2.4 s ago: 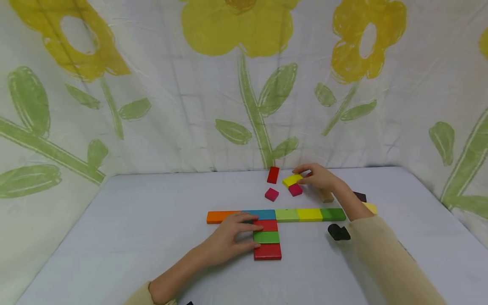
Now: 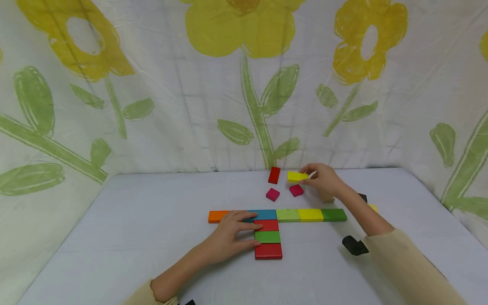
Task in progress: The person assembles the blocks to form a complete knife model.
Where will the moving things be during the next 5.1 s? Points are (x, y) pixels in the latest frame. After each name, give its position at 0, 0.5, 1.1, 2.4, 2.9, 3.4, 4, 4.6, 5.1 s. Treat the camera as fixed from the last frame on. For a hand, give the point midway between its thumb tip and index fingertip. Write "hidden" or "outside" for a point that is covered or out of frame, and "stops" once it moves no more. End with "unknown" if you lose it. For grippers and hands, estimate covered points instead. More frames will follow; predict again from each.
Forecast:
bright yellow block: (298, 177) (296, 187) (293, 207) (291, 224) stops
right hand: (297, 178) (295, 189) (292, 209) (289, 225) (289, 227) (289, 229) (289, 227) (289, 226) (287, 207)

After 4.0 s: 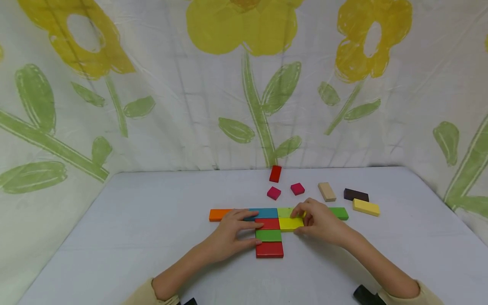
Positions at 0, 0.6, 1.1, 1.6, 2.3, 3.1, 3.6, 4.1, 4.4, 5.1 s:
red rectangular block: (275, 174) (275, 174) (275, 174) (275, 174) (275, 174) (275, 178) (275, 178) (278, 177) (279, 177) (281, 184)
right hand: (290, 226) (290, 224) (288, 205) (281, 180) (274, 172) (274, 177) (271, 179) (273, 177) (275, 177) (277, 186)

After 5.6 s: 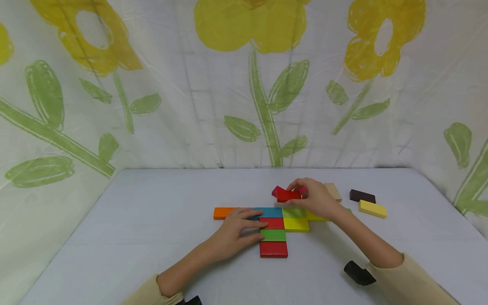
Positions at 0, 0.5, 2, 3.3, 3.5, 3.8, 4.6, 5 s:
red rectangular block: (289, 196) (295, 206) (299, 233) stops
right hand: (284, 198) (290, 208) (294, 235) (293, 239) (293, 239) (293, 238) (305, 230) (331, 214)

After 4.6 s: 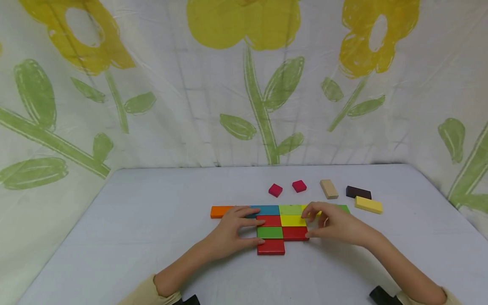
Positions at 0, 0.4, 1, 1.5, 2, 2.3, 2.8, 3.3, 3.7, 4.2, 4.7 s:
pale yellow block: (368, 205) (368, 205) (368, 205) (368, 204) (368, 205) (368, 205) (363, 200) (349, 199) (339, 200) (321, 213) (308, 230)
right hand: (302, 227) (328, 210) (355, 202) (364, 205) (363, 208) (362, 208) (357, 203) (344, 201) (333, 203) (315, 215) (301, 232)

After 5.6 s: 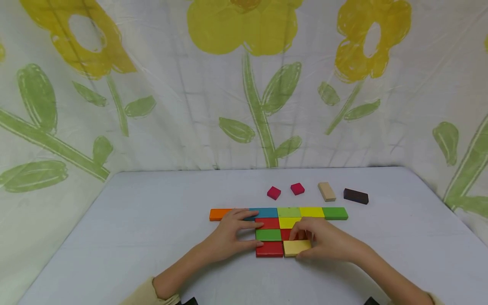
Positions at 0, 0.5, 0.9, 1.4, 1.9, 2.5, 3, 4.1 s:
right hand: (291, 249) (289, 250) (289, 250) (290, 249) (297, 238) (328, 202) (348, 190) (355, 198)

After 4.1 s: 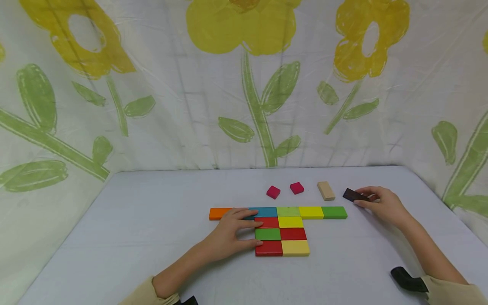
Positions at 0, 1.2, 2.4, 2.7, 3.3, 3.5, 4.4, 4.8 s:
dark brown block: (355, 197) (336, 200) (318, 217) (316, 220) (314, 223) stops
right hand: (355, 197) (333, 201) (315, 219) (313, 221) stops

